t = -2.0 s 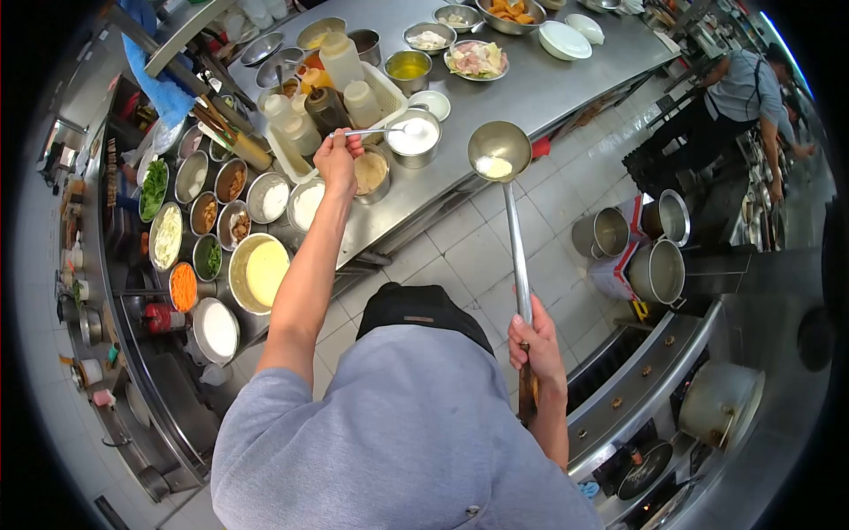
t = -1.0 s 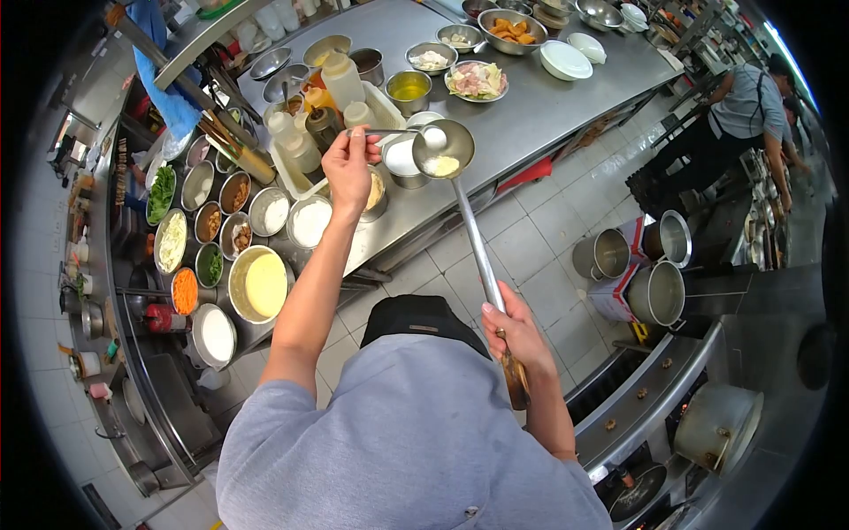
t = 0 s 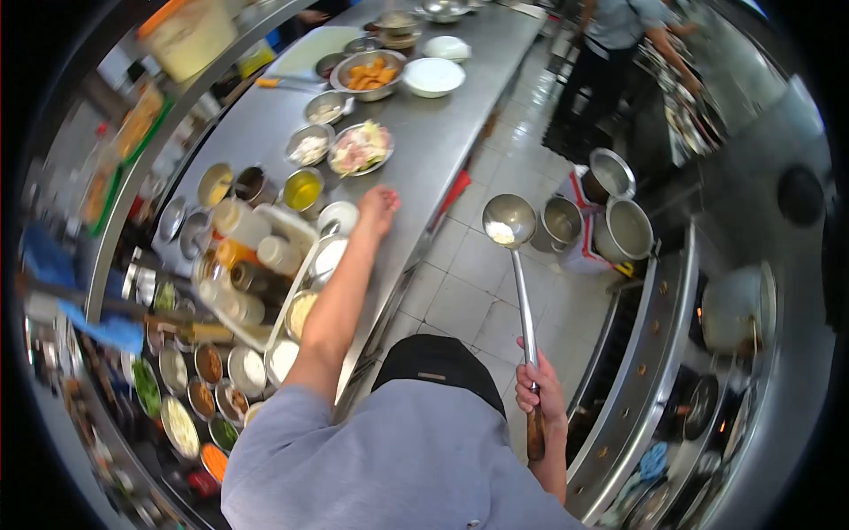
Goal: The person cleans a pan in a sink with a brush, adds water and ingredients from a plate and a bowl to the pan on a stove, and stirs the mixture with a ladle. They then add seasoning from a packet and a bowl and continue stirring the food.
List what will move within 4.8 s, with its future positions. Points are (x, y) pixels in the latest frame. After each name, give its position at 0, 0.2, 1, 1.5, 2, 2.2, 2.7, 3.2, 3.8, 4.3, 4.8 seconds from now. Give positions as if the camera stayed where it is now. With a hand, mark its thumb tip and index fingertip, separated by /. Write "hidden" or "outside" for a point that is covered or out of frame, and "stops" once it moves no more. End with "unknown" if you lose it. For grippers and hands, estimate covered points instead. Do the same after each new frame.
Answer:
long steel ladle with light wooden handle: (523, 302) (548, 324) outside outside outside outside outside outside outside outside outside
wide shallow steel bowl: (361, 148) (362, 149) (579, 282) (674, 504) (687, 528) outside outside outside outside outside outside
left hand: (382, 184)/(385, 185) (362, 156)/(367, 159) (542, 285)/(550, 285) (661, 500)/(660, 499) (683, 523)/(683, 522) (685, 529)/(686, 527) outside outside outside outside outside
right hand: (530, 365)/(522, 343) (537, 388)/(533, 365) outside outside outside outside outside outside outside outside outside

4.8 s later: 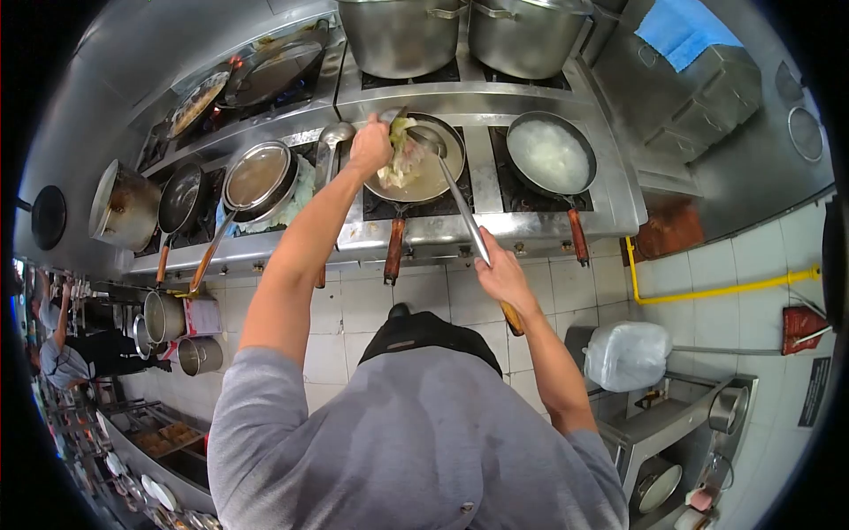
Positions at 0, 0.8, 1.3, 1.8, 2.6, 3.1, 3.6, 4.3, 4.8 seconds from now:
long steel ladle with light wooden handle: (464, 215) (472, 229) (498, 192) (482, 203) hidden hidden hidden hidden hidden
wide shallow steel bowl: (390, 132) (349, 125) (309, 197) (258, 336) (218, 498) (188, 500) stops
left hand: (387, 140)/(382, 134) (329, 142)/(321, 151) (298, 241)/(300, 253) (262, 379)/(269, 387) (232, 514)/(237, 516) (199, 513)/(200, 511) (195, 506)/(198, 504) (210, 514)/(210, 514) (207, 510)/(207, 504)
right hand: (482, 260)/(487, 225) (500, 279)/(500, 244) (501, 234)/(508, 208) (469, 273)/(469, 255) (346, 439)/(365, 439) (272, 445)/(288, 445) (224, 421)/(232, 414) (239, 432)/(247, 422) (259, 426)/(274, 426)

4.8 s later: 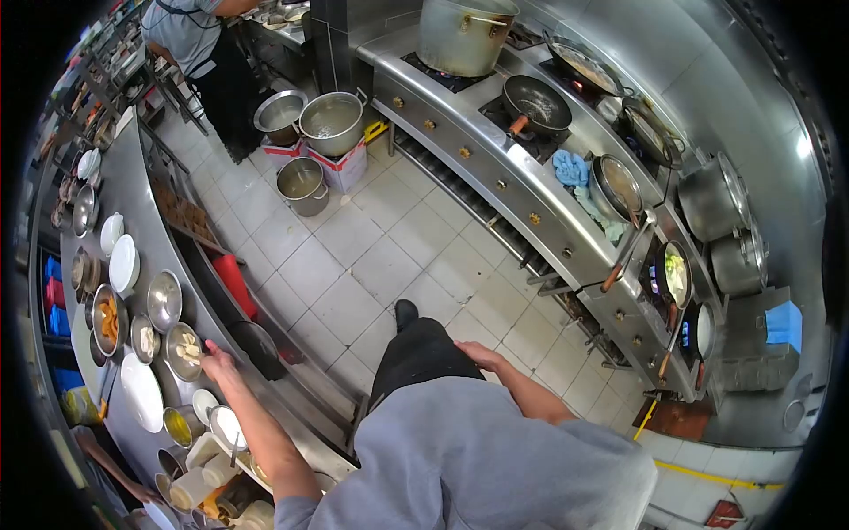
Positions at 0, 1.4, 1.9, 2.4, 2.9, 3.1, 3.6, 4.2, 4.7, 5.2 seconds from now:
small steel bowl for floured white pieces: (145, 339) (145, 339) (162, 294) (234, 223) (351, 144) (426, 99) (524, 77) (611, 56) (614, 64) (629, 72)
left hand: (198, 352)/(202, 345) (155, 345)/(159, 343) (181, 299)/(185, 299) (238, 234)/(241, 234) (332, 151)/(332, 151) (403, 104)/(403, 106) (499, 80)/(495, 81) (460, 101)/(456, 103) (434, 137)/(429, 139) (422, 172)/(414, 177)
right hand: (456, 340)/(453, 349) (490, 198)/(492, 201) (498, 182)/(497, 187) (500, 181)/(499, 187) (521, 185)/(525, 184) (520, 127)/(525, 126) (543, 86)/(550, 84) (621, 66)/(625, 61) (623, 73)/(626, 66) (638, 86)/(642, 89)

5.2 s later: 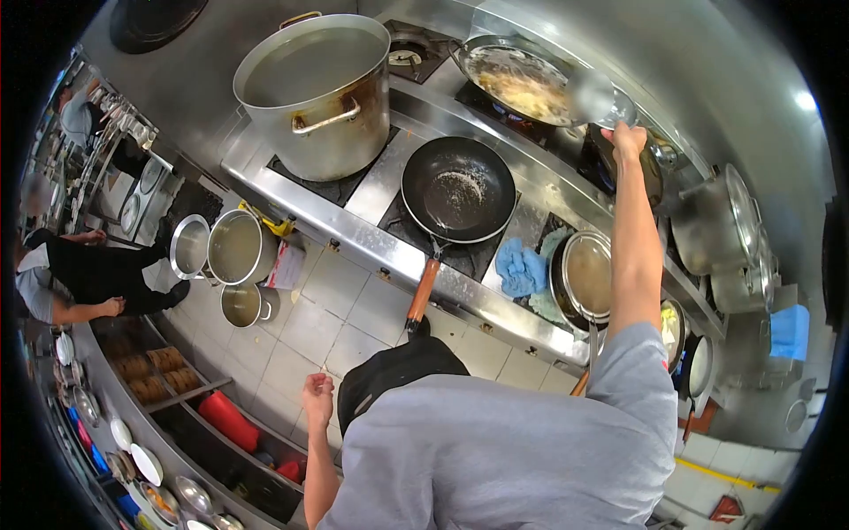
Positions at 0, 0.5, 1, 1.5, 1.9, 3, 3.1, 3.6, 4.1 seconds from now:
small steel bowl for floured white pieces: (604, 103) (697, 281) (557, 494) outside outside hidden hidden hidden hidden
left hand: (329, 378)/(325, 377) (342, 428)/(342, 428) (396, 464)/(384, 465) (506, 501)/(494, 496) (527, 473)/(519, 467) (552, 513)/(548, 508) (551, 519)/(549, 511) (521, 517)/(521, 519) (449, 513)/(449, 512)
right hand: (617, 120)/(623, 122) (706, 331)/(711, 339) (546, 510)/(547, 509) outside outside (607, 467)/(603, 461) (607, 463)/(604, 457) (586, 463)/(581, 457) (545, 471)/(549, 463)

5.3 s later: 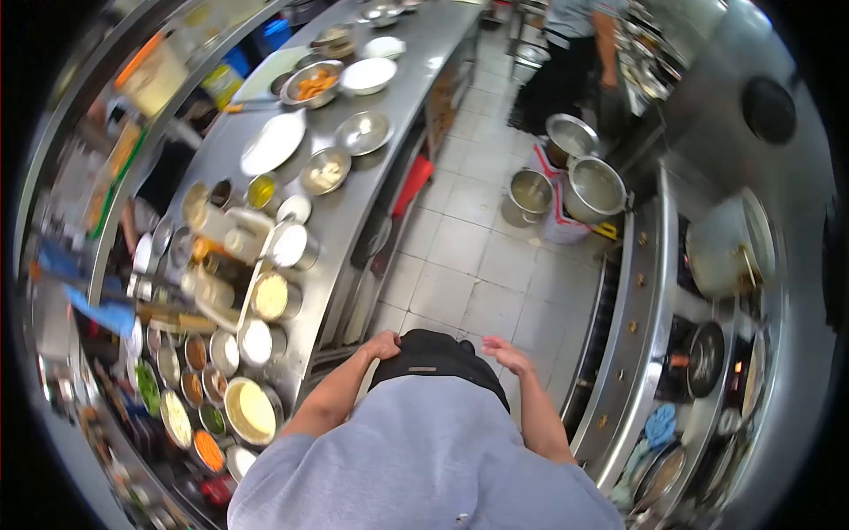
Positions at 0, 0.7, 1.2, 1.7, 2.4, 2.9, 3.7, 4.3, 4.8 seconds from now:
long steel ladle with reddish wooden handle: (607, 514) (607, 514) (607, 514) (607, 514) outside outside outside outside outside
left hand: (402, 352)/(397, 345) (395, 318)/(389, 315) (419, 351)/(417, 352) (430, 409)/(428, 409) (407, 388)/(403, 386) (474, 425)/(473, 426) (461, 467)/(460, 467) (454, 443)/(451, 444) (463, 442)/(461, 442)
right hand: (481, 351)/(481, 344) (450, 432)/(436, 439) (436, 490)/(436, 486) outside outside outside outside outside outside

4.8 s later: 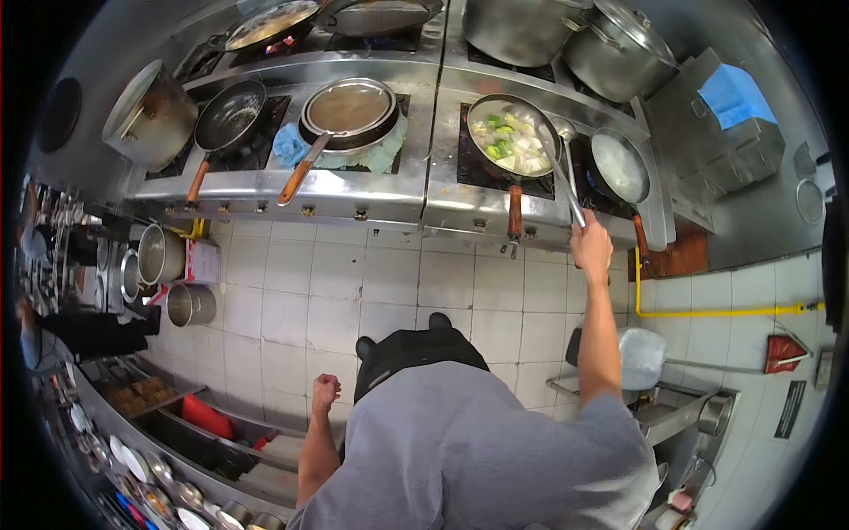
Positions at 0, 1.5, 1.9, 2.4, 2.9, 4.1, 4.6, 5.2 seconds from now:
long steel ladle with reddish wooden handle: (565, 183) hidden hidden hidden hidden (423, 164) stops
small gold-wrapped seasoning packet: hidden hidden hidden hidden hidden (186, 428) (297, 344) (321, 285)
right hand: (577, 227)/(585, 214) (328, 396)/(332, 387) (297, 396)/(299, 391) (298, 404)/(298, 397) (319, 386)/(320, 382) (191, 423)/(179, 406) (306, 353)/(300, 329) (331, 293)/(324, 268)

